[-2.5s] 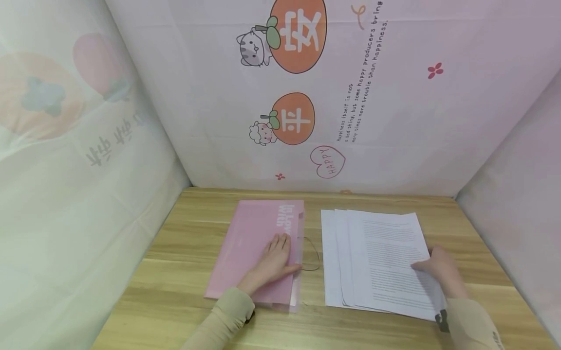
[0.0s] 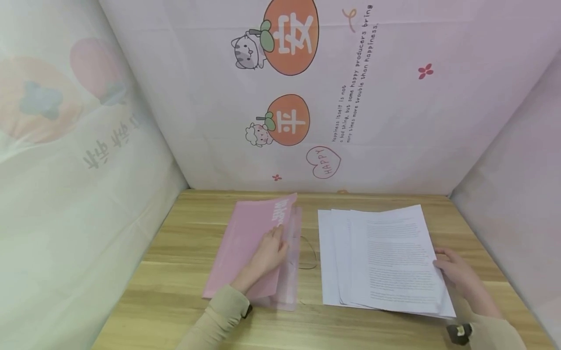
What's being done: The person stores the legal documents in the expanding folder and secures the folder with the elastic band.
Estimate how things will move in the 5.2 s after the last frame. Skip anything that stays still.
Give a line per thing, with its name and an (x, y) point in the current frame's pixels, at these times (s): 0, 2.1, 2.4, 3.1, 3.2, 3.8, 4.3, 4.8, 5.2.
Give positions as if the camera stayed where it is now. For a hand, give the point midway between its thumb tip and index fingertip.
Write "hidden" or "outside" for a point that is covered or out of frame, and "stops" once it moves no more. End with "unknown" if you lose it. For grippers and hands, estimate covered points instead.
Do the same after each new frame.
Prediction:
bundle of printed documents: (396, 259) hidden hidden (358, 241) (356, 241) (348, 241) (339, 241) (330, 240) (323, 242)

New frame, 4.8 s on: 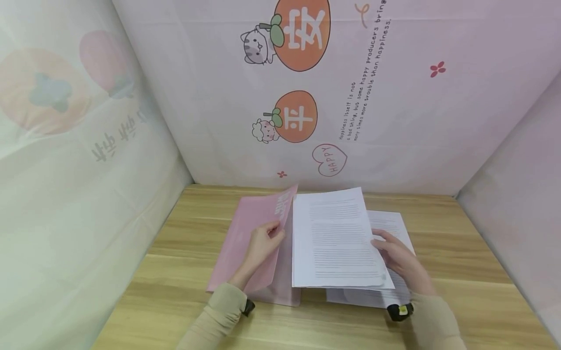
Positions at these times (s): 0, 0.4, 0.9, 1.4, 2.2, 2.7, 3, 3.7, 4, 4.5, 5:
bundle of printed documents: (335, 238) (328, 240) (323, 240) (317, 241) (310, 239) (302, 242) (297, 243) (292, 243) (289, 243) (287, 244) (283, 243)
right hand: (373, 237) (368, 236) (363, 235) (359, 236) (353, 234) (343, 238) (339, 240) (333, 241) (327, 240) (323, 242) (314, 243)

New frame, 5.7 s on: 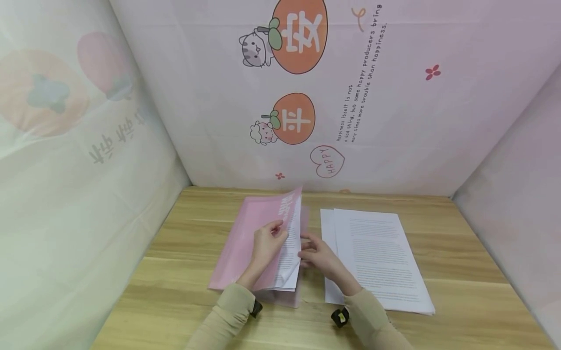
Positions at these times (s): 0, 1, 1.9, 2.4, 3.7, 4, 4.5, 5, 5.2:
right hand: (304, 245) (304, 244) (296, 249) (296, 249) (354, 244) (368, 246) (388, 247) (401, 249) (406, 250)

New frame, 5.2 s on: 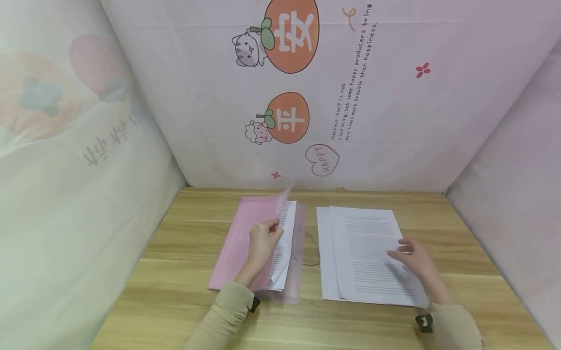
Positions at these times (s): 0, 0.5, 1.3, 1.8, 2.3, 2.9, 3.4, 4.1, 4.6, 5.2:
right hand: (400, 246) (408, 251) (406, 259) (407, 261) (405, 262) (406, 260) (409, 258) (416, 249) stops

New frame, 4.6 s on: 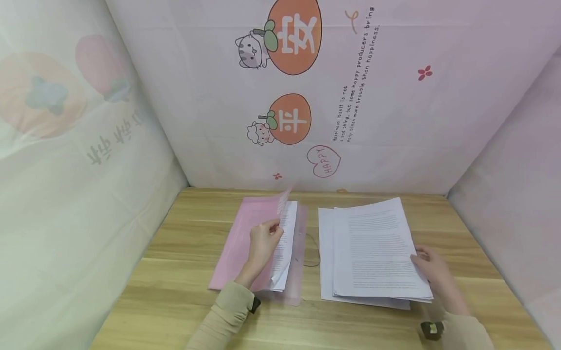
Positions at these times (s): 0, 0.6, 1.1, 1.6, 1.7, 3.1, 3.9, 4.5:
bundle of printed documents: (376, 250) (376, 247) (376, 244) (370, 242) (368, 241) (343, 240) (335, 239) (328, 238)
right hand: (420, 250) (420, 249) (419, 248) (414, 246) (412, 245) (385, 243) (375, 242) (367, 241)

